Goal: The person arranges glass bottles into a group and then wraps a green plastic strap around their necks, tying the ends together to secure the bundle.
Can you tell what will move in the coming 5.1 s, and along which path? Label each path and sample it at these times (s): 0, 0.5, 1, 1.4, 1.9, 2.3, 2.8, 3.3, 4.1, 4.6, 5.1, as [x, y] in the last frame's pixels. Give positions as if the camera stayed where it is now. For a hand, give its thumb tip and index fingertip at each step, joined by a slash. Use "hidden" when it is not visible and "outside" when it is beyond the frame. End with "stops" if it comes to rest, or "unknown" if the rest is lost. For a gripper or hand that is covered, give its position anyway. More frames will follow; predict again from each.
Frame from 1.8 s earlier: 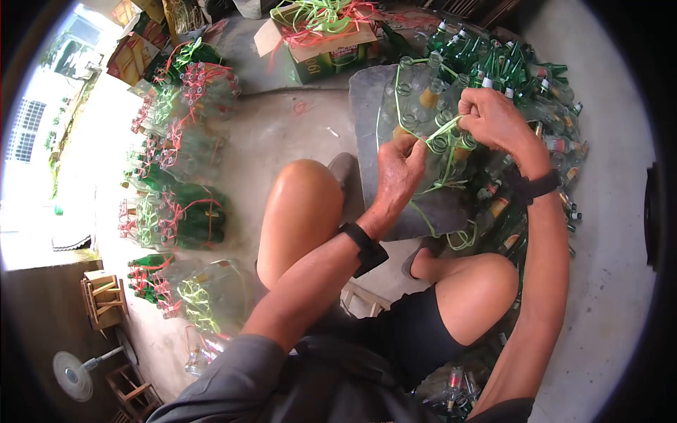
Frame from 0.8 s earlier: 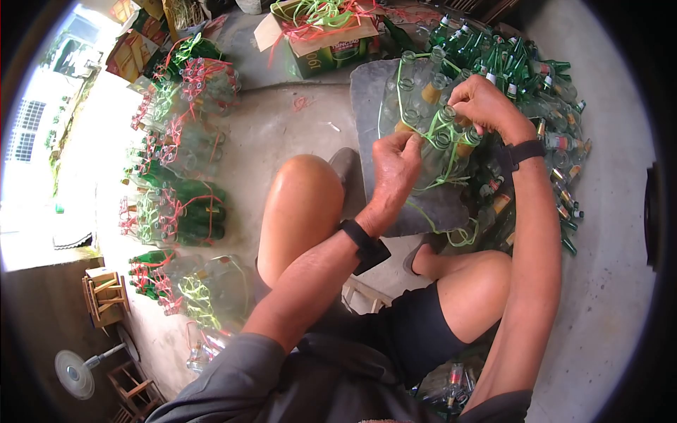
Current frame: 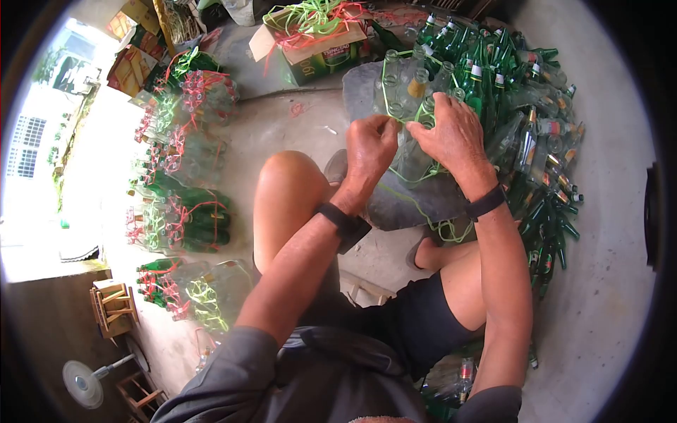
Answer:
bundle of clear glass bottles: [417, 111] [417, 110] [419, 108] [418, 108] [415, 111] [416, 113] [416, 113] [413, 115] [405, 120] stops
green plastic strap: [403, 122] [397, 117] [416, 116] [409, 104] [399, 110] [407, 116] [406, 116] [408, 129] [424, 141] stops
left hand: [392, 122]/[393, 123] [384, 117]/[385, 119] [405, 98]/[397, 100] [400, 93]/[398, 90] [389, 97]/[382, 96] [387, 99]/[386, 110] [387, 102]/[387, 110] [410, 130]/[411, 141] [418, 143]/[421, 140] [417, 146]/[419, 144] [418, 149]/[417, 152]
right hand: [416, 122]/[437, 107] [421, 121]/[434, 104] [420, 123]/[431, 100] [423, 124]/[431, 99] [423, 125]/[434, 103] [454, 137]/[462, 114] [449, 132]/[458, 116] [468, 116]/[462, 98] [450, 112]/[433, 109] [433, 127]/[423, 130] [430, 128]/[420, 133]

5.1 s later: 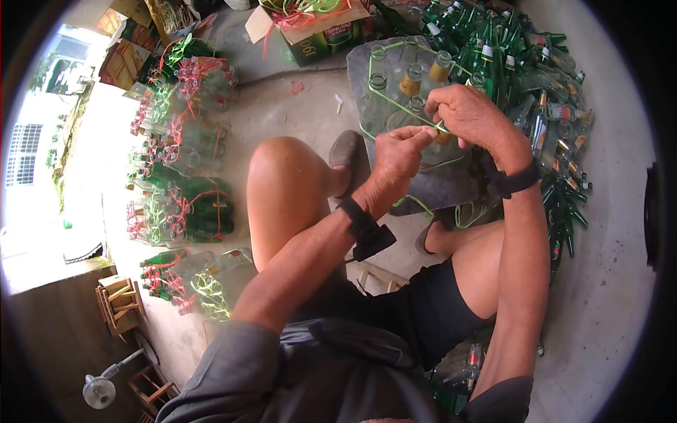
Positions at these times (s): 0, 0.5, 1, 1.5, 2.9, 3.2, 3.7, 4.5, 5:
green plastic strap: [437, 127] [435, 126] [430, 121] [429, 117] [440, 112] [441, 111] [440, 114] [428, 117] [424, 113]
left hand: [433, 131]/[432, 134] [431, 129]/[429, 136] [431, 124]/[426, 138] [426, 122]/[425, 135] [433, 119]/[435, 127] [432, 118]/[437, 124] [433, 118]/[434, 124] [415, 117]/[412, 118] [409, 118]/[408, 120]
right hand: [447, 109]/[435, 114] [443, 113]/[436, 123] [439, 115]/[436, 122] [450, 107]/[455, 110] [468, 78]/[472, 77] [461, 70]/[466, 71] [456, 81]/[457, 86] [438, 120]/[448, 83] [441, 116]/[451, 81]

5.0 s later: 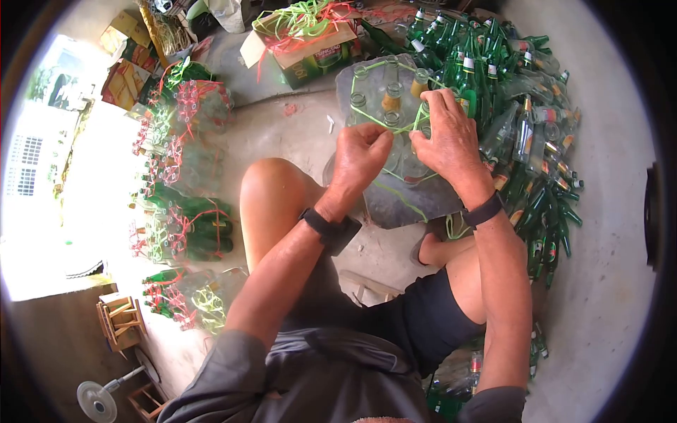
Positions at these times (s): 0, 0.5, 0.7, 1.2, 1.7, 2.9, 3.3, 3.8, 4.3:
left hand: [389, 135]/[389, 137] [401, 108]/[396, 108] [402, 102]/[398, 101] [393, 103]/[389, 98] [379, 103]/[374, 102] [377, 120]/[375, 122] [385, 122]/[385, 125] [402, 133]/[399, 132] [394, 145]/[392, 141]
right hand: [420, 130]/[427, 97] [423, 133]/[427, 99] [424, 132]/[427, 104] [426, 131]/[428, 105] [420, 131]/[427, 101] [417, 123]/[423, 99] [426, 123]/[427, 92] [439, 125]/[435, 99] [435, 118]/[430, 96]

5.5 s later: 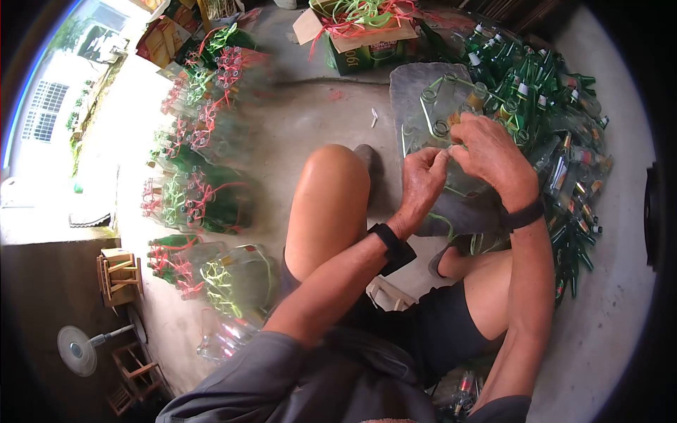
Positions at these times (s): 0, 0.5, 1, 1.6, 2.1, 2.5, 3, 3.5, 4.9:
bundle of clear glass bottles: [453, 127] [454, 131] [451, 130] [457, 130] [457, 130] [457, 130] [456, 130] [455, 133] [468, 141]
green plastic strap: [445, 149] [453, 145] [461, 142] [456, 137] [459, 140] [457, 141] [451, 147] [448, 146] [451, 141]
right hand: [460, 149]/[461, 142] [470, 145]/[469, 135] [491, 145]/[495, 131] [476, 97]/[482, 94] [465, 93]/[470, 94] [466, 100]/[468, 102] [464, 144]/[469, 107] [463, 137]/[472, 102] [465, 133]/[472, 102]

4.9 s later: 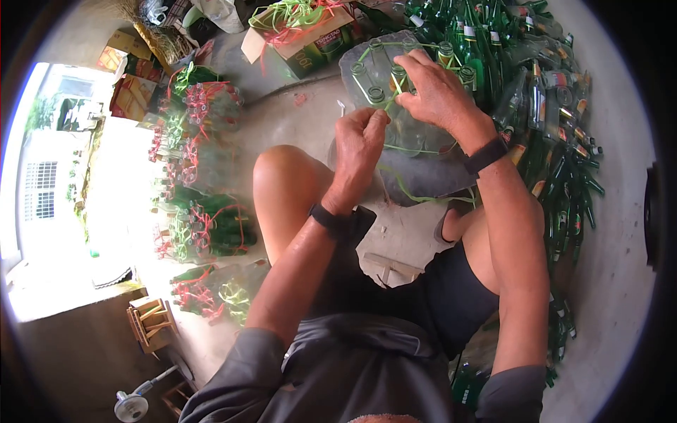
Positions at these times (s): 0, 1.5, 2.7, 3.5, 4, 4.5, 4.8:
bundle of clear glass bottles: [410, 97] [411, 95] [411, 89] [425, 95] [424, 100] [419, 98] [418, 97]
green plastic strap: [389, 103] [385, 96] [387, 94] [429, 125] [430, 131] stops
left hand: [385, 117]/[386, 122] [368, 82]/[368, 81] [363, 93]/[372, 98] [422, 129]/[423, 134] [426, 137]/[429, 133] [423, 135]/[424, 146] [423, 133]/[425, 148]
right hand: [405, 91]/[401, 59] [408, 87]/[400, 60] [448, 108]/[465, 102] [474, 87]/[481, 82] [492, 88]/[497, 88] [437, 116]/[429, 111] [436, 135]/[429, 128]

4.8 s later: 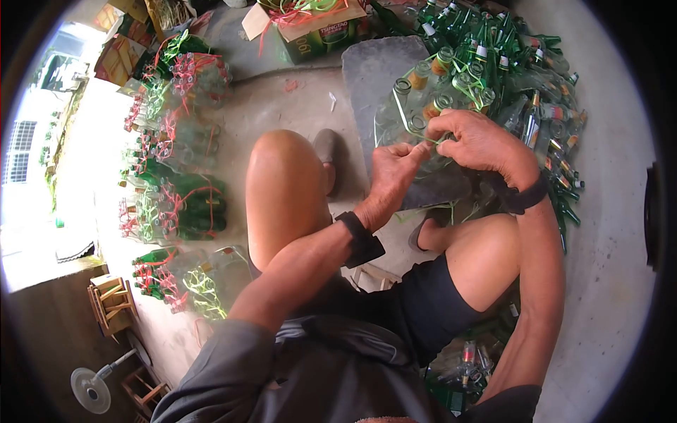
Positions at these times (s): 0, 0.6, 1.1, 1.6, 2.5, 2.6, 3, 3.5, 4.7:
green plastic strap: [432, 143] [430, 140] [435, 140] [443, 135] [438, 136] [438, 136] [434, 140] [422, 136] [434, 127]
left hand: [428, 144]/[425, 159] [426, 143]/[425, 158] [435, 146]/[422, 168] [437, 145]/[431, 158] [440, 146]/[432, 165] [438, 145]/[434, 162] [426, 146]/[429, 157] [414, 145]/[416, 148] [425, 117]/[418, 118]
right hand: [443, 150]/[437, 141] [442, 147]/[444, 135] [452, 133]/[455, 122] [474, 104]/[482, 101] [442, 85]/[447, 92] [441, 86]/[445, 92] [445, 91]/[443, 94] [436, 137]/[448, 92] [438, 130]/[447, 103]

